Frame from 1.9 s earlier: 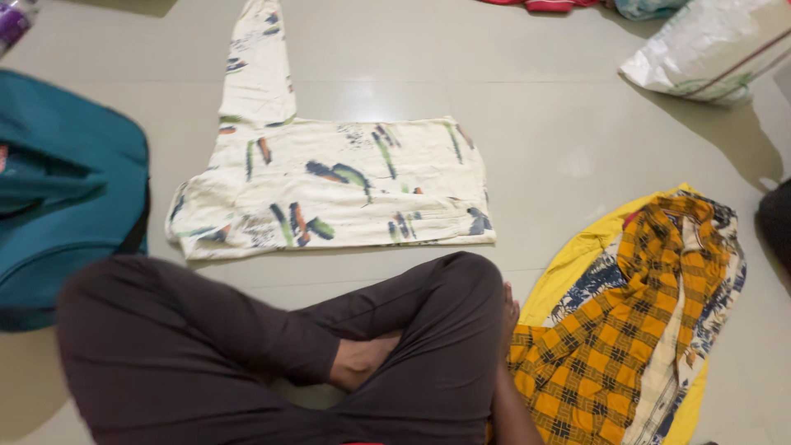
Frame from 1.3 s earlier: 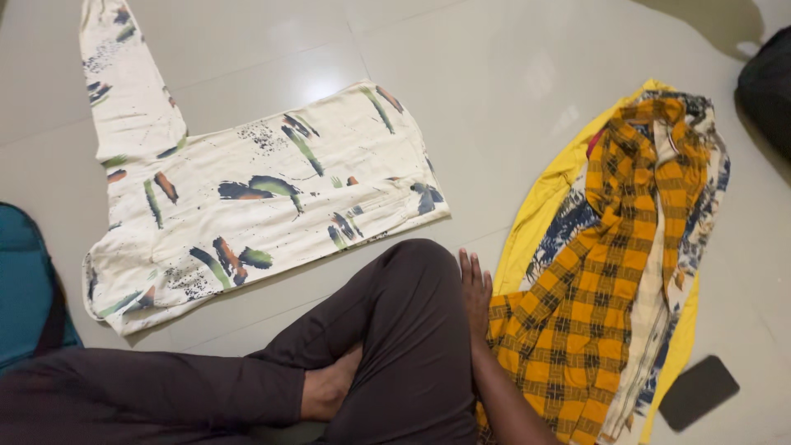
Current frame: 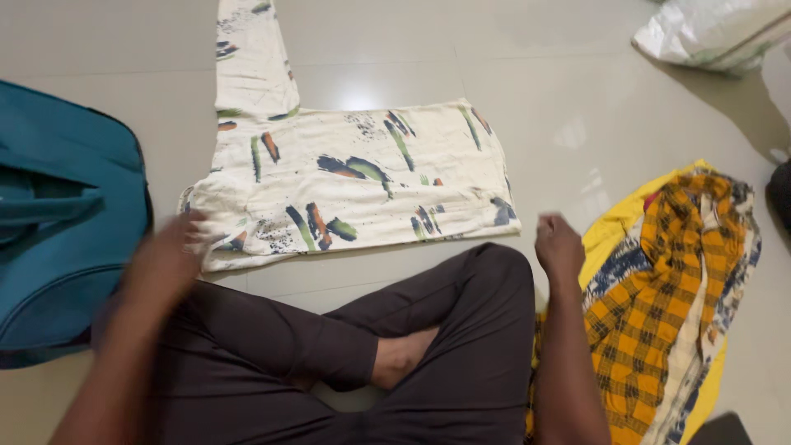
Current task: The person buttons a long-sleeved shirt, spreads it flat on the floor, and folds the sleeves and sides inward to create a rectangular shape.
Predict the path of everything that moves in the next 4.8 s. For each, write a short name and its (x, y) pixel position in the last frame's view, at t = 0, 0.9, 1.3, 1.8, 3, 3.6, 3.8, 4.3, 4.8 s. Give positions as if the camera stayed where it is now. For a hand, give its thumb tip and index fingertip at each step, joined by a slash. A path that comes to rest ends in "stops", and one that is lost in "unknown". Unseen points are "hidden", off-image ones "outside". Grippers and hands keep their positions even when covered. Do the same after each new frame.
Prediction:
left hand: (204, 247)/(198, 222) (259, 236)/(251, 225) (252, 233)/(248, 222) (251, 230)/(251, 224) (256, 237)/(242, 239) (265, 213)/(246, 204) (335, 269)/(321, 266) (365, 283)/(349, 295) (351, 285)/(347, 293)
right hand: (543, 218)/(541, 216) (491, 188)/(494, 188) (503, 183)/(501, 178) (499, 200)/(503, 188) (497, 198)/(504, 196) (522, 206)/(521, 204) (523, 259)/(534, 252) (505, 259)/(529, 241) (511, 261)/(537, 240)

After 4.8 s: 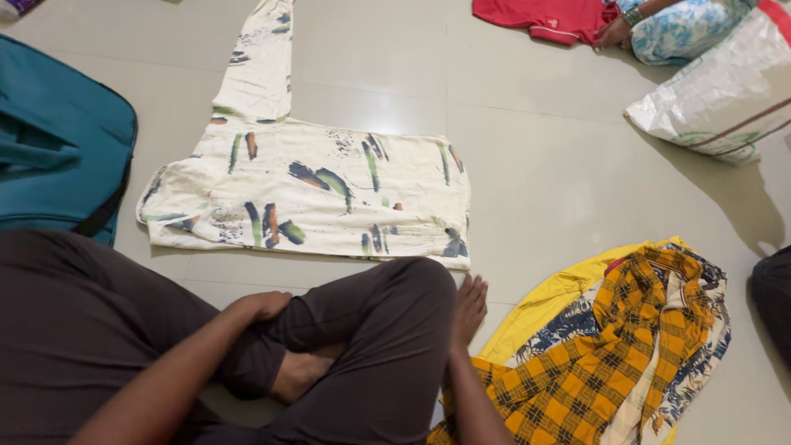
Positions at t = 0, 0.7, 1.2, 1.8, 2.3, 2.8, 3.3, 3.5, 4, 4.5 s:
left hand: (295, 292)/(292, 301) (266, 350)/(252, 362) (249, 334)/(231, 349) (264, 271)/(254, 274) (281, 313)/(271, 314) (282, 307)/(273, 305) (195, 214)/(193, 213) (207, 212)/(201, 205) (230, 215)/(221, 203) (226, 228)/(223, 211)
right hand: (445, 290)/(471, 273) (434, 291)/(442, 275) (438, 282)/(463, 268) (439, 276)/(464, 261) (442, 279)/(463, 267) (454, 281)/(460, 277) (450, 180)/(443, 180) (460, 204)/(456, 204) (442, 227)/(444, 221) (441, 218)/(446, 218)

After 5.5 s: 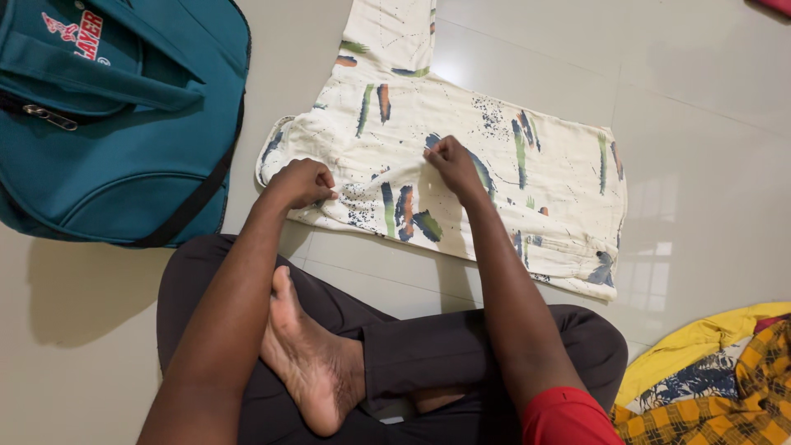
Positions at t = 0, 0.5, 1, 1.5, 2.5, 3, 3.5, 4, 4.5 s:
left hand: (334, 199)/(328, 188) (327, 193)/(319, 186) (311, 207)/(304, 196) (362, 208)/(359, 176) (381, 227)/(388, 178) (379, 220)/(378, 174) (371, 213)/(372, 169) (344, 214)/(339, 193) (340, 216)/(335, 187)
right hand: (426, 153)/(434, 156) (433, 144)/(435, 136) (387, 195)/(401, 155) (513, 240)/(521, 203) (553, 255)/(558, 221) (458, 228)/(476, 189) (450, 246)/(468, 195) (471, 246)/(502, 198) (473, 252)/(501, 207)

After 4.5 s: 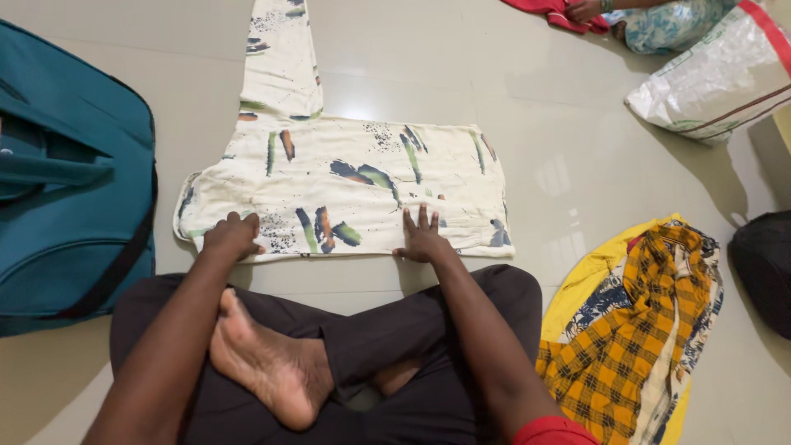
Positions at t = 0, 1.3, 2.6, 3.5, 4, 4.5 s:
cream long-sleeved shirt with brushstroke print: (349, 188) (343, 180) (351, 182) (346, 211) (349, 213) (351, 217)
left hand: (262, 253)/(252, 229) (279, 236)/(278, 207) (225, 129)/(220, 128) (245, 207)/(240, 207) (240, 207)/(237, 205) (226, 191)/(220, 187)
right hand: (393, 253)/(406, 209) (450, 169)/(458, 145) (476, 140)/(479, 136) (503, 220)/(506, 213) (508, 225)/(513, 218) (493, 224)/(492, 219)

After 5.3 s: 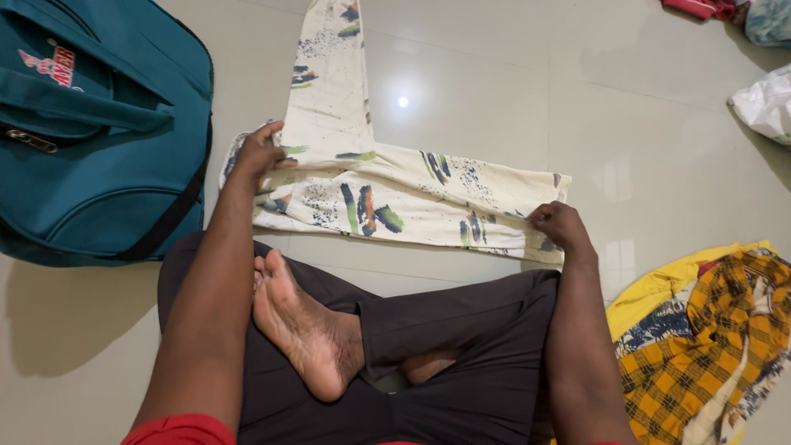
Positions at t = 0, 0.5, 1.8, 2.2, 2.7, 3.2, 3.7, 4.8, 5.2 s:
cream long-sleeved shirt with brushstroke print: (395, 195) (392, 193) (407, 186) (422, 212) (406, 198) (409, 190) stops
left hand: (282, 154)/(283, 124) (351, 183)/(344, 146) (289, 226)/(288, 222) (285, 173)/(277, 170) (280, 144)/(277, 144) (294, 155)/(273, 131) (286, 154)/(271, 129) (285, 160)/(250, 147) (290, 167)/(262, 146)
right hand: (537, 225)/(534, 218) (473, 189)/(474, 172) (433, 193)/(435, 162) (519, 197)/(521, 189) (576, 192)/(575, 198) (567, 175)/(569, 180) (569, 177)/(569, 177) (558, 188)/(580, 186) (563, 207)/(580, 190)

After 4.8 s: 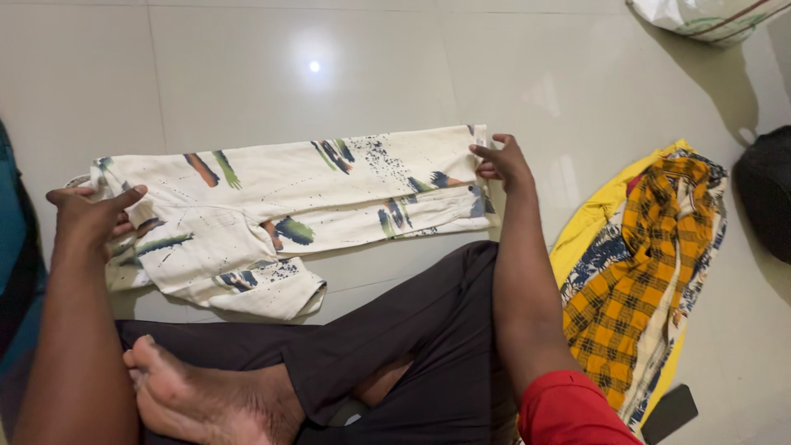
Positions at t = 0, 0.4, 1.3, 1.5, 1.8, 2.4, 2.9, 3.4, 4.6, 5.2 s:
cream long-sleeved shirt with brushstroke print: (294, 201) (297, 204) (272, 190) (272, 190) (272, 190) (272, 190) (272, 190) (272, 190) (282, 193) (274, 196)
left hand: (141, 194)/(86, 188) (149, 202)/(101, 184) (217, 196)/(183, 155) (215, 184)/(178, 143) (191, 181)/(149, 143) (186, 179)/(145, 139) (233, 203)/(202, 153) (230, 194)/(198, 148) (188, 219)/(181, 229) (181, 221)/(170, 256)
right hand: (472, 149)/(495, 139) (480, 169)/(495, 145) (454, 140)/(473, 119) (417, 133)/(440, 101) (379, 154)/(392, 120) (375, 156)/(387, 122) (310, 179)/(311, 141) (416, 132)/(441, 109) (270, 250)/(279, 214) (287, 245)/(288, 235)

